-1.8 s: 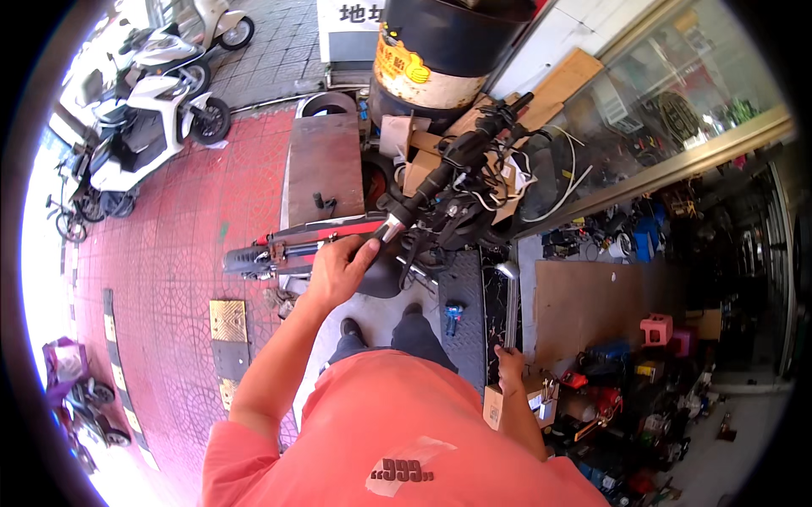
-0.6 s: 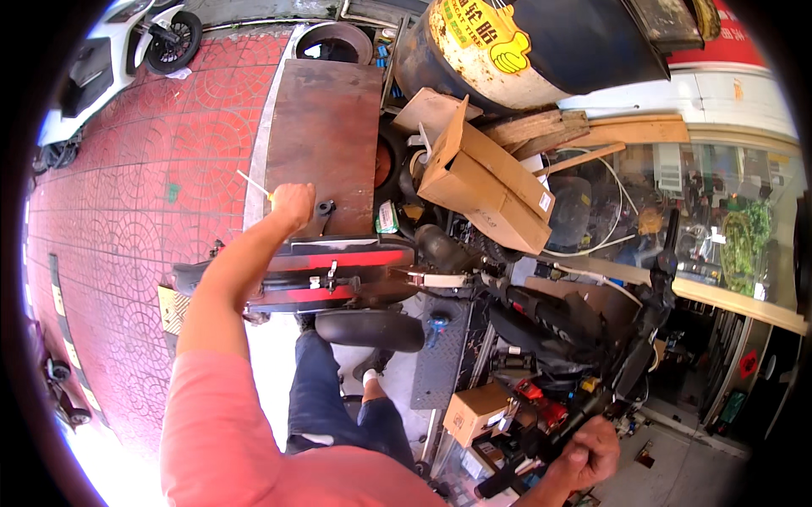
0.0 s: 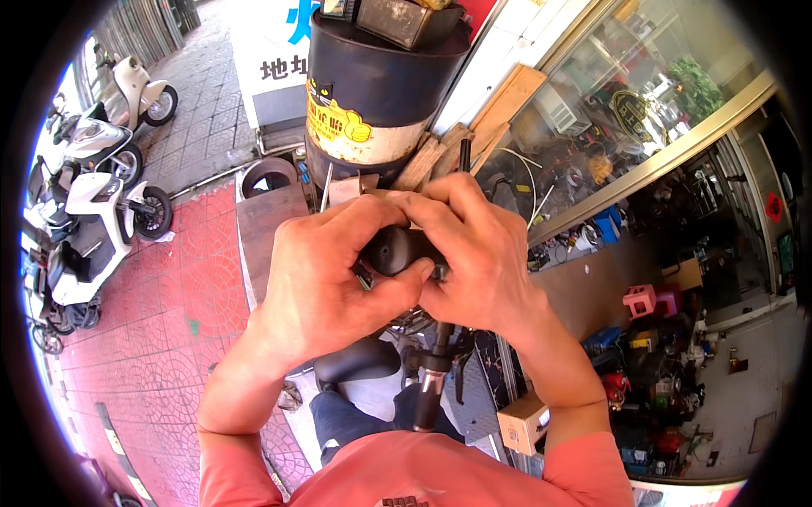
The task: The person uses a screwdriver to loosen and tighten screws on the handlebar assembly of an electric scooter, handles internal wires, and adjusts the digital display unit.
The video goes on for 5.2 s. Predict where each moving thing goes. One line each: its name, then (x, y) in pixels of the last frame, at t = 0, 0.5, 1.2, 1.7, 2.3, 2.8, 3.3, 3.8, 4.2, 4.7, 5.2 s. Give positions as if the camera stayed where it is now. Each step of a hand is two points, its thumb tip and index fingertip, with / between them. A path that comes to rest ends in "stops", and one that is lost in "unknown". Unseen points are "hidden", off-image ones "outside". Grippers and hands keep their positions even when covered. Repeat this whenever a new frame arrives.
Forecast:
electric scooter handlebar with display: (447, 298) (450, 267) (412, 284) (424, 296) (440, 299) (432, 281) (435, 299) (423, 294) (428, 297) (431, 267) (441, 251)
black rubber handlebar grip: (396, 250) (504, 111) (449, 144) (469, 153) (466, 171) (495, 175) (488, 187) (476, 177) (479, 182) (338, 202) (338, 202)
orange T-handle screwdriver: (326, 193) (358, 402) hidden hidden hidden hidden hidden hidden hidden hidden hidden
left hand: (412, 264)/(397, 221) (435, 393)/(414, 388) (432, 392)/(405, 407) (426, 392)/(392, 413) (433, 403)/(405, 418) (400, 382)/(354, 390) (400, 396)/(358, 415) (396, 396)/(354, 411) (409, 394)/(373, 411) (427, 385)/(405, 395) (469, 400)/(456, 398)
right hand: (402, 267)/(404, 193) (506, 87)/(511, 91) (448, 121)/(444, 121) (474, 127)/(468, 120) (467, 146)/(460, 140) (520, 152)/(507, 158) (505, 152)/(499, 167) (502, 158)/(492, 169) (490, 151)/(488, 166) (500, 234)/(500, 249) (518, 356)/(515, 370)

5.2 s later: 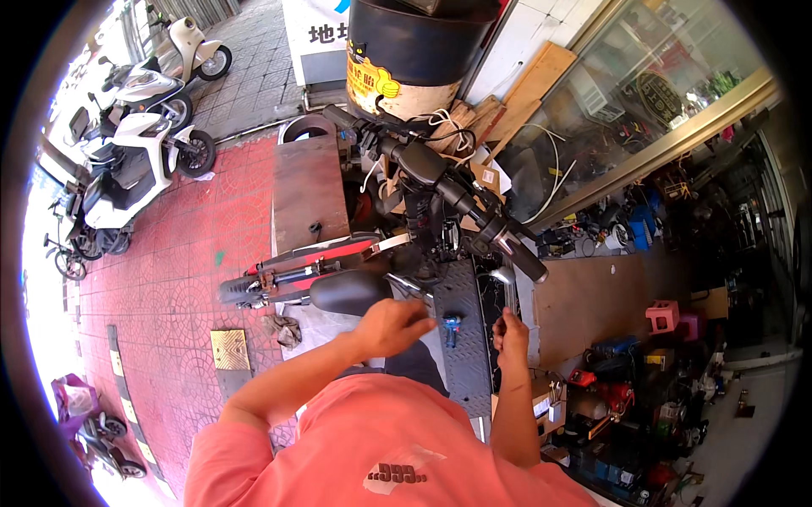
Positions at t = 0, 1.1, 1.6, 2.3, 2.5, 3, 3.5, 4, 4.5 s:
electric scooter handlebar with display: (425, 165) (425, 165) (425, 165) (425, 165) (425, 165) (404, 176) (393, 169) (388, 163) (381, 168)
black rubber handlebar grip: (340, 118) (340, 118) (340, 118) (340, 118) (340, 118) (372, 97) (483, 101) (478, 102) (476, 101)
orange T-handle screwdriver: hidden (373, 309) (375, 273) (480, 382) (491, 370) (521, 324) (541, 229) (528, 250) (488, 228)
small metal hex key: hidden hidden (344, 267) (306, 218) (311, 215) (311, 215) hidden hidden hidden
left hand: (431, 323)/(421, 321) (378, 290)/(398, 293) (342, 260)/(348, 259) (305, 220)/(304, 227) (322, 226)/(324, 230) (547, 236)/(548, 214) (435, 272)/(429, 271) (419, 196)/(387, 178) (410, 193)/(385, 202)
right hand: (506, 309)/(501, 324) (377, 322)/(379, 322) (373, 284)/(375, 281) (469, 379)/(478, 381) (481, 372)/(489, 376) (516, 320)/(513, 318) (553, 235)/(545, 228) (544, 258)/(530, 240) (501, 233)/(484, 222)

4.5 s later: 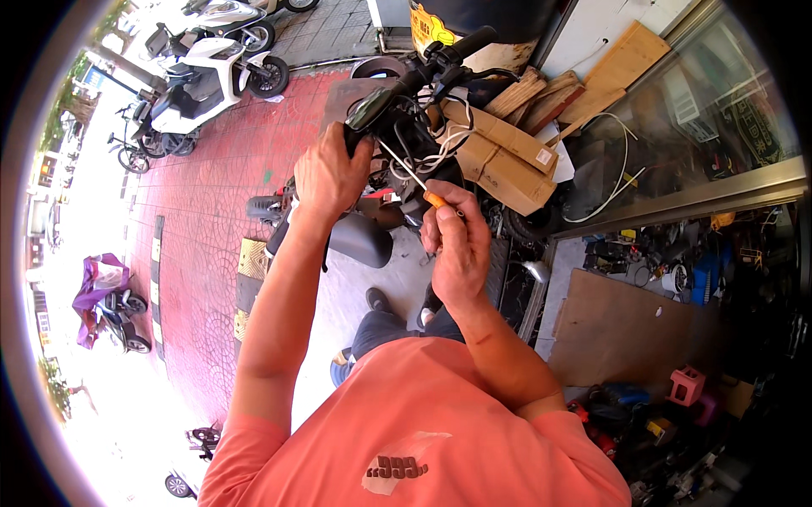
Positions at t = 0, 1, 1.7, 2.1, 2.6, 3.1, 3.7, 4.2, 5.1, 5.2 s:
electric scooter handlebar with display: (370, 110) (384, 109) (405, 107) (403, 106) (377, 107) stops
black rubber handlebar grip: (473, 42) (490, 51) (496, 58) stops
orange T-handle screwdriver: (429, 195) (424, 197) (443, 213) (406, 240) (395, 213) (411, 210) (406, 208) (401, 206) (407, 209) (410, 210)
left hand: (368, 139)/(344, 144) (367, 136)/(344, 137) (385, 145)/(356, 134) (384, 146)/(355, 135) (369, 151)/(343, 134) (367, 153)/(347, 137) (371, 152)/(345, 136) (366, 150)/(342, 139) (374, 150)/(343, 136) (374, 150)/(342, 136)
right hand: (445, 207)/(428, 187) (411, 218)/(407, 210) (437, 226)/(463, 207) (391, 258)/(411, 205) (413, 273)/(421, 234) (472, 253)/(444, 197) (459, 247)/(446, 194) (400, 252)/(406, 219) (398, 261)/(433, 212) (404, 263)/(439, 210)

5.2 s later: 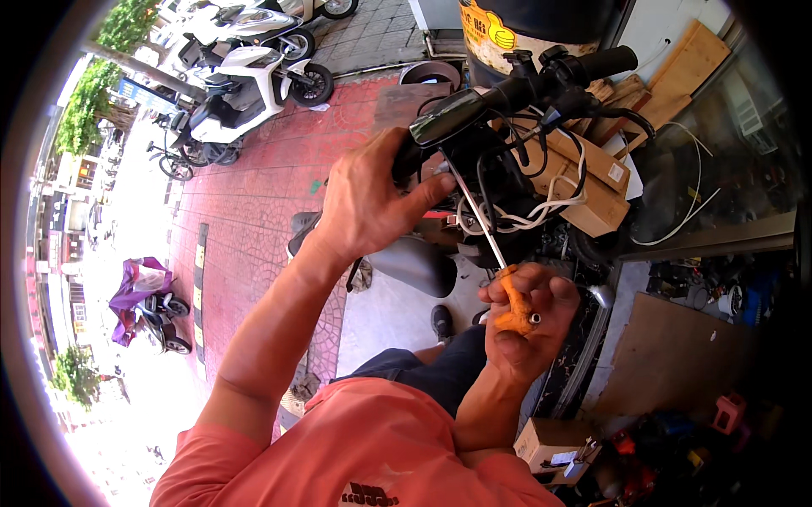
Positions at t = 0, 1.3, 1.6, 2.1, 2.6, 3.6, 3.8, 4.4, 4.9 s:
orange T-handle screwdriver: (507, 276) (545, 268) (565, 260) (589, 232) (603, 234) (570, 246) stops
left hand: (451, 182)/(405, 159) (528, 233)/(538, 264) (554, 217)/(564, 249) (583, 206)/(602, 244) (582, 196)/(603, 241) (558, 203)/(586, 239) (557, 210)/(584, 246) stops
right hand: (496, 348)/(548, 278) (516, 327)/(583, 259) (540, 320)/(578, 247) (632, 243)/(611, 232) (620, 249)/(592, 251) (594, 275)/(589, 247) (624, 271)/(579, 280) (603, 280)/(577, 272) (569, 296)/(556, 286)

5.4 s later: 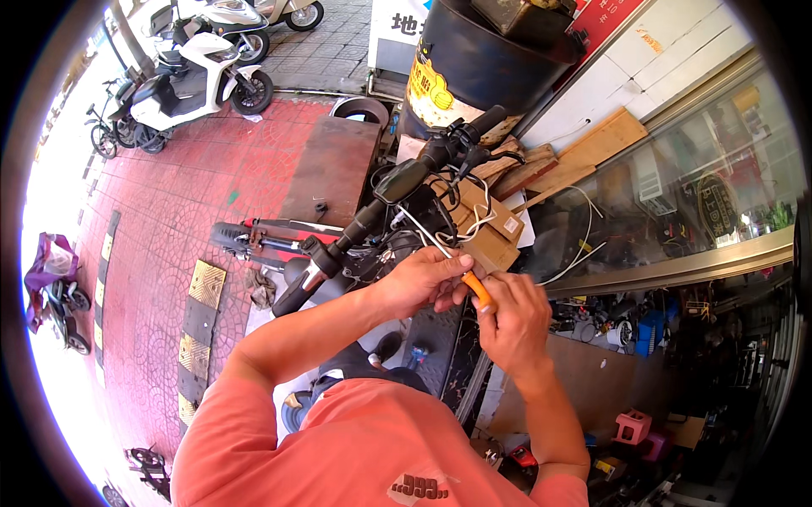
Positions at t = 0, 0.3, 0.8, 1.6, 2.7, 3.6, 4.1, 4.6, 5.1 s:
black rubber handlebar grip: (487, 122) (487, 122) (487, 122) (487, 122) (520, 152) (520, 152) (521, 152) (508, 139) hidden
orange T-handle screwdriver: (469, 279) (469, 283) (474, 283) (469, 289) (500, 309) (461, 277) (466, 276) (480, 264) (493, 235)
left hand: (470, 255)/(480, 277) (471, 257)/(476, 280) (471, 282)/(478, 282) (466, 267)/(477, 277) (392, 212)/(385, 167) (403, 203)/(380, 171) (404, 204)/(378, 175) (391, 210)/(395, 190) (385, 206)/(394, 177)
right hand: (480, 305)/(469, 295) (476, 319)/(467, 300) (512, 279)/(512, 267) (467, 306)/(453, 313) (493, 321)/(486, 331) (458, 286)/(450, 305) (461, 284)/(464, 268) (483, 265)/(472, 262) (493, 240)/(482, 235)

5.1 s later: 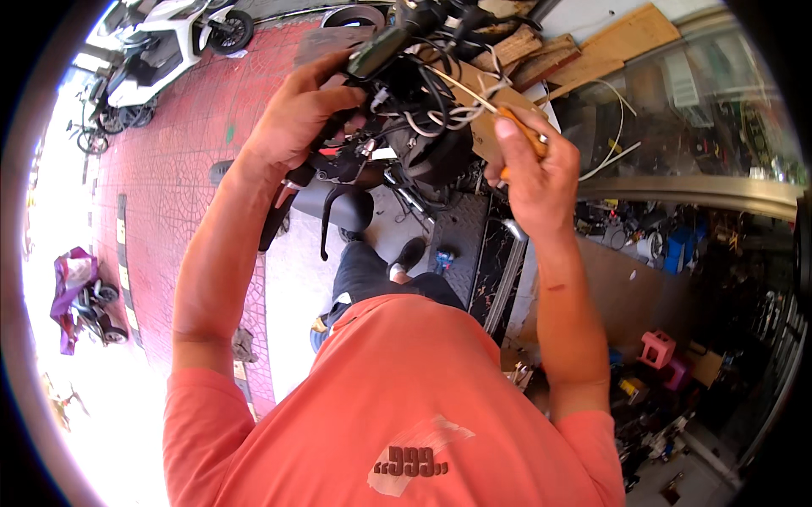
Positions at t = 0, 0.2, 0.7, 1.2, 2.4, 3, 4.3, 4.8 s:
electric scooter handlebar with display: (378, 53) (363, 54) (363, 39) (351, 63) (480, 93) (447, 89) (420, 103) (448, 103)
orange T-handle screwdriver: (505, 114) (504, 111) (479, 91) (487, 100) (554, 50) (562, 54) outside (303, 22)
left hand: (358, 94)/(370, 62) (344, 91)/(355, 61) (327, 83)/(338, 60) (333, 95)/(346, 73) (396, 99)/(411, 90) (399, 94)/(415, 90) (369, 140)/(380, 105) (390, 134)/(395, 104)
right hand: (506, 119)/(490, 115) (501, 122)/(479, 130) (473, 116)/(470, 119) (489, 114)/(480, 109) (552, 19)/(541, 38) (556, 20)/(549, 46) outside (292, 40)/(310, 32)

